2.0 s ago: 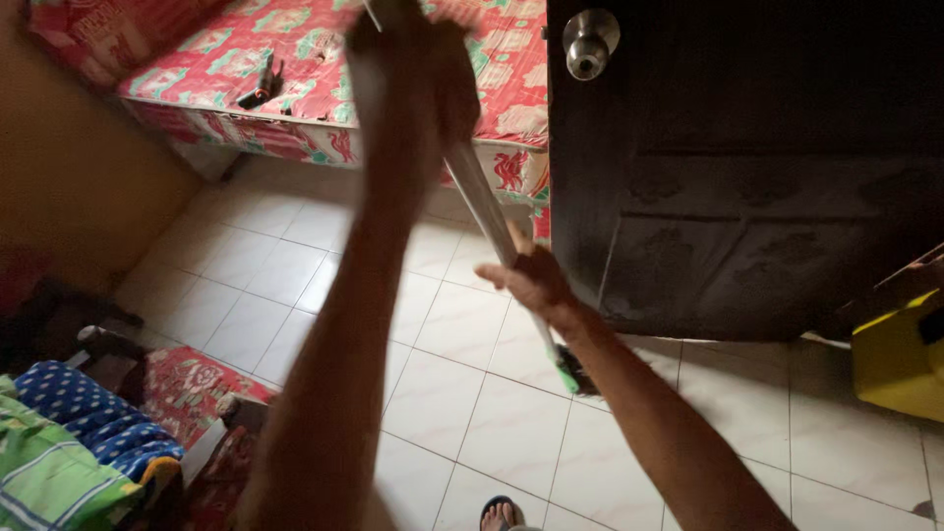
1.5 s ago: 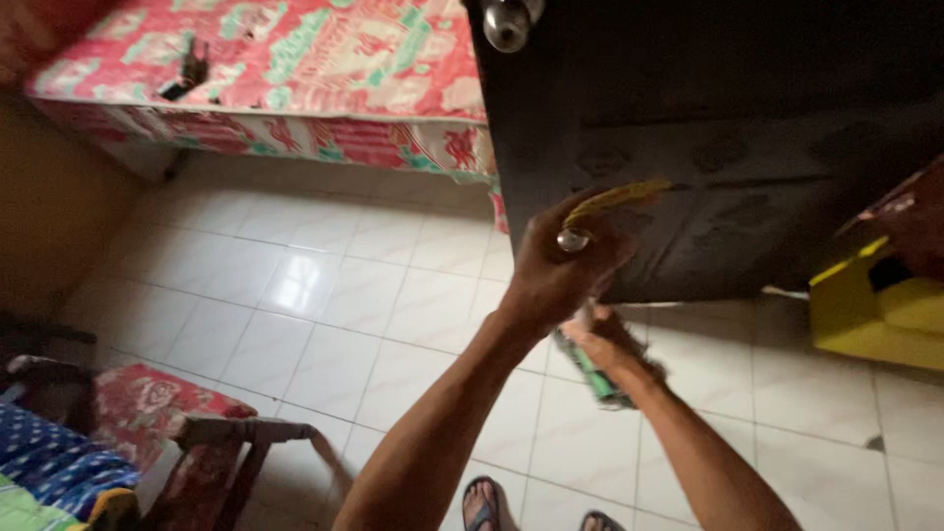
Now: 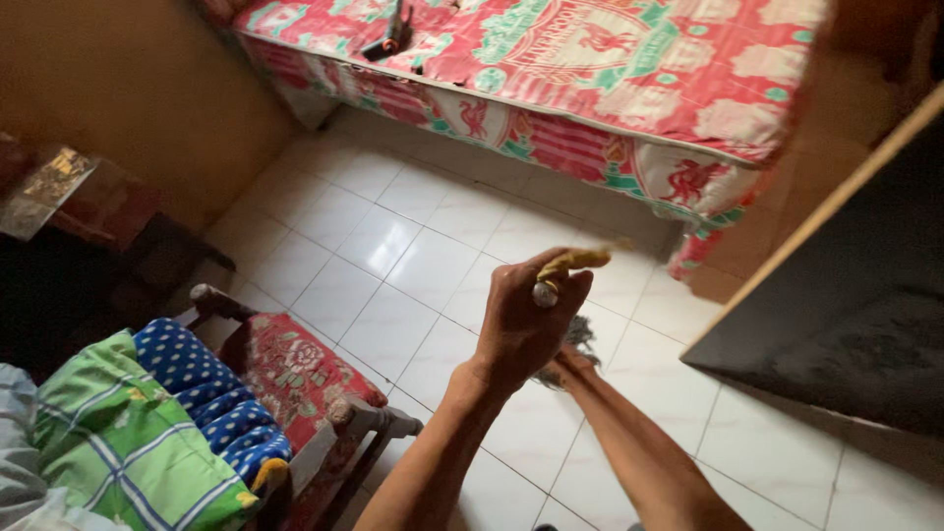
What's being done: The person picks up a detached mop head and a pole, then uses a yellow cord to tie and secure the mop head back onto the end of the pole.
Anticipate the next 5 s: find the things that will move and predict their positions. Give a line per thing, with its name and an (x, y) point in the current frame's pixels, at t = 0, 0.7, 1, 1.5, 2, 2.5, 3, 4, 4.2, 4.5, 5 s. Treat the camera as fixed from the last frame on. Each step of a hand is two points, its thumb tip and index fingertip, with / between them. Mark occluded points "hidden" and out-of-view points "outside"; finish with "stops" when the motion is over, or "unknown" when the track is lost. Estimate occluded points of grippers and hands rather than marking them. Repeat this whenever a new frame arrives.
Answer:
string mop with silver pole and yellow cord: (558, 342) (570, 174) (602, 129) (683, 163) (651, 189) (417, 168) (397, 157) (331, 144) (282, 159) (273, 152) (358, 106)
left hand: (586, 274)/(598, 255) (561, 79)/(570, 67) (589, 28)/(602, 12) (671, 71)/(683, 56) (628, 121)/(640, 111) (390, 55)/(401, 47) (376, 41)/(381, 25) (277, 55)/(286, 46) (236, 55)/(241, 46) (230, 48)/(232, 38) (303, 50)/(310, 43)
right hand: (509, 326)/(515, 313) (560, 197)/(558, 208) (596, 163)/(592, 173) (683, 200)/(676, 199) (651, 220)/(649, 217) (430, 194)/(432, 213) (405, 199)/(410, 200) (350, 185)/(341, 183) (271, 205)/(259, 200) (273, 191)/(268, 185) (387, 139)/(386, 133)

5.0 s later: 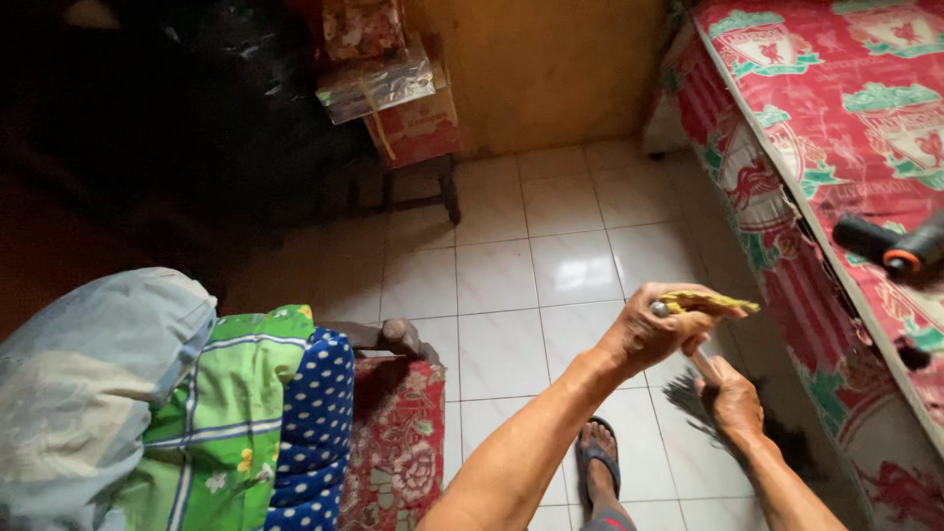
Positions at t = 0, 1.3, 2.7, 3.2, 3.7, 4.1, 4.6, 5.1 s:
string mop with silver pole and yellow cord: (706, 367) (557, 200) (498, 47) (704, 184) (772, 323) (636, 170) (640, 212) outside
left hand: (714, 315)/(736, 314) (585, 107)/(601, 82) outside (717, 99)/(744, 97) (805, 237)/(839, 243) (656, 82)/(679, 84) (733, 127)/(762, 127) outside
right hand: (697, 380)/(703, 369) (546, 249)/(532, 234) (487, 78)/(481, 79) (690, 225)/(690, 215) (756, 354)/(758, 348) (622, 206)/(627, 193) (625, 223)/(630, 210) (889, 530)/(912, 518)

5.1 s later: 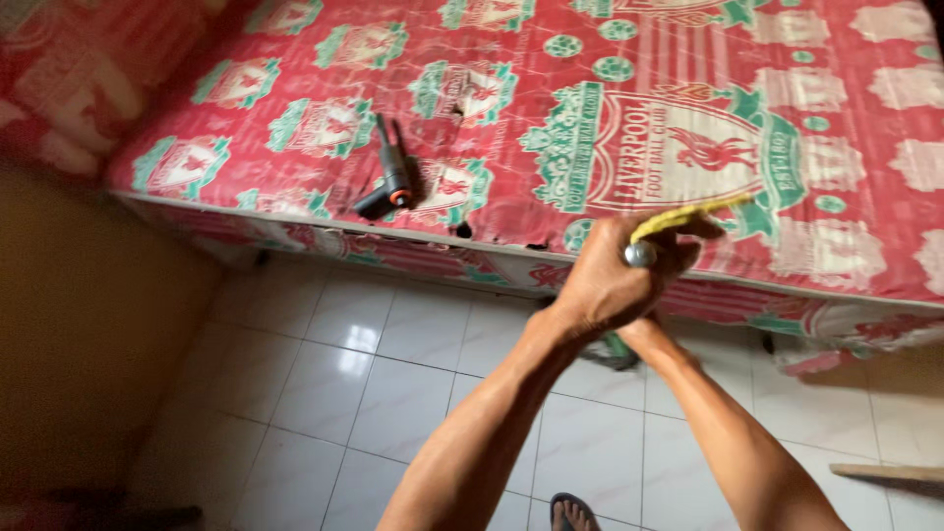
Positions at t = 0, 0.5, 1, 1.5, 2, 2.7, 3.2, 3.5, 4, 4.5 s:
string mop with silver pole and yellow cord: (625, 313) (622, 316) (375, 345) (510, 357) (729, 409) (331, 402) outside outside outside (33, 275)
left hand: (688, 249)/(711, 230) (617, 274)/(632, 262) (378, 268)/(399, 249) (567, 284)/(590, 261) (748, 362)/(765, 356) (255, 362)/(278, 343) outside outside outside outside
right hand: (604, 299)/(601, 280) (613, 324)/(609, 305) (356, 341)/(351, 332) (493, 355)/(491, 336) (709, 414)/(706, 403) (362, 405)/(348, 391) (121, 526)/outside (3, 485)/outside (1, 343)/(2, 338) (120, 285)/(111, 286)

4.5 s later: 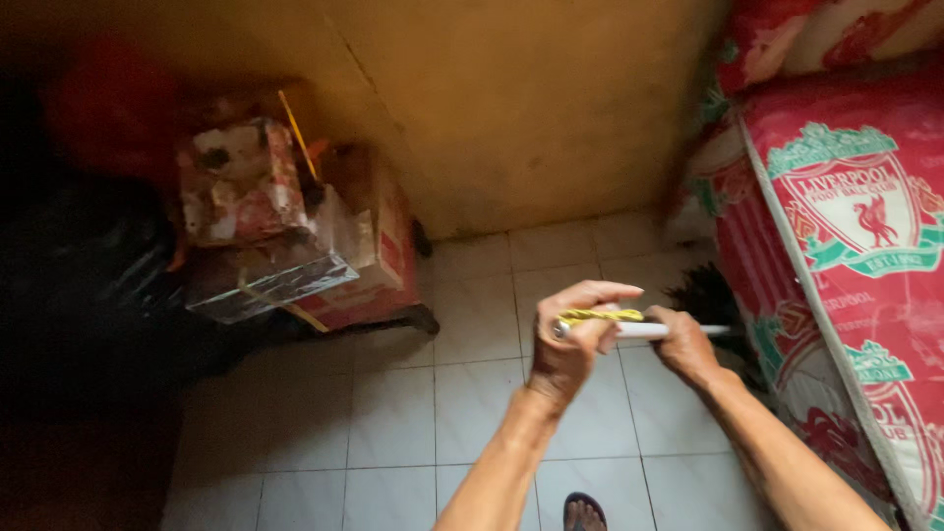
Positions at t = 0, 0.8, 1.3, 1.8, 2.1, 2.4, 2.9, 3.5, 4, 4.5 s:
string mop with silver pole and yellow cord: (649, 330) outside (606, 516) (689, 519) outside outside outside outside outside outside
left hand: (605, 314)/(633, 297) outside outside/(631, 525) outside/(688, 512) outside outside outside outside outside outside
right hand: (651, 332)/(643, 324) (357, 526)/(347, 522) (616, 490)/(594, 472) (693, 488)/(690, 470) (521, 485)/(512, 470) outside outside outside outside outside

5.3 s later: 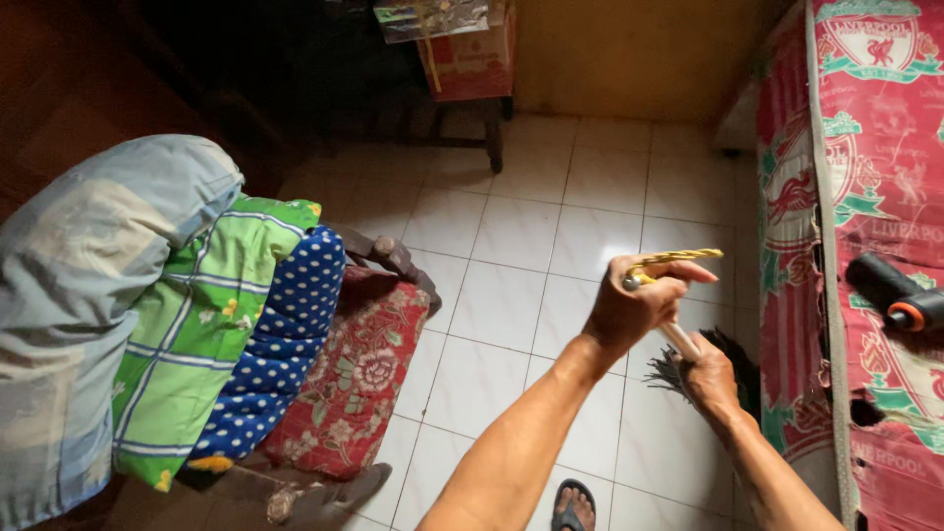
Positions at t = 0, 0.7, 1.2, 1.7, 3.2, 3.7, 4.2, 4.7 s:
string mop with silver pole and yellow cord: (683, 342) (441, 321) (353, 340) (573, 433) (367, 466) outside outside outside
left hand: (676, 291)/(706, 284) (394, 284)/(421, 272) (252, 305)/(279, 295) (554, 351)/(580, 343) (262, 512)/(292, 496) outside outside outside/(464, 428)
right hand: (676, 356)/(682, 351) (428, 323)/(426, 320) (338, 357)/(340, 355) (585, 408)/(576, 400) (359, 460)/(361, 461) outside (568, 530)/(562, 520) (465, 452)/(467, 442)

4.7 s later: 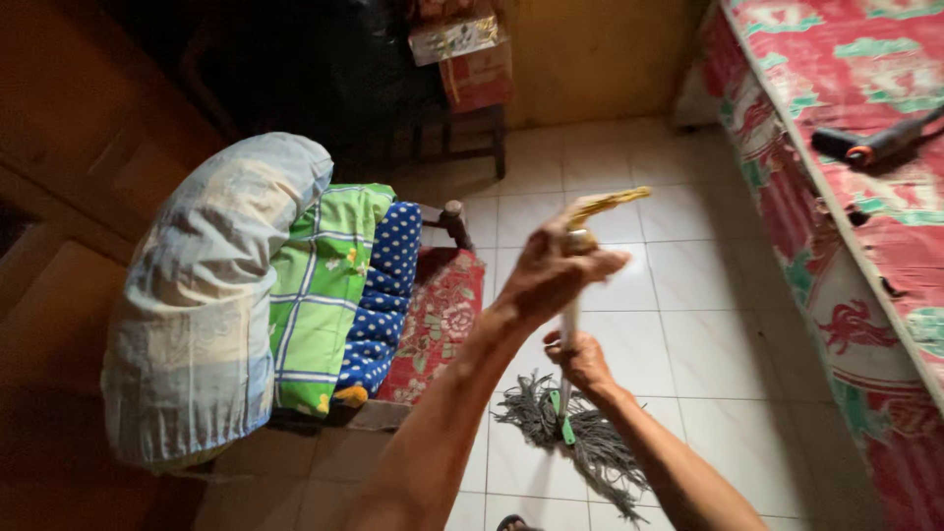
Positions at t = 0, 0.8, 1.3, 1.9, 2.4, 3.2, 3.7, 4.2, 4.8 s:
string mop with silver pole and yellow cord: (569, 332) outside outside (666, 448) (666, 448) hidden hidden hidden hidden
pale blue checked bolster pillow: (204, 280) (204, 280) (204, 280) (204, 280) (204, 280) (204, 280) (204, 280) (253, 168) (288, 169)
left hand: (621, 262)/(606, 209) outside (920, 306)/(904, 264) (721, 235)/(696, 205) (490, 217)/(474, 201) (408, 179)/(401, 172) (276, 136)/(263, 129) (233, 107)/(208, 99) (292, 124)/(272, 103)
right hand: (549, 349)/(547, 344) outside outside (880, 352)/(878, 344) (631, 250)/(623, 249) (504, 184)/(501, 191) (437, 162)/(437, 165) (387, 142)/(407, 137) (342, 150)/(361, 131)

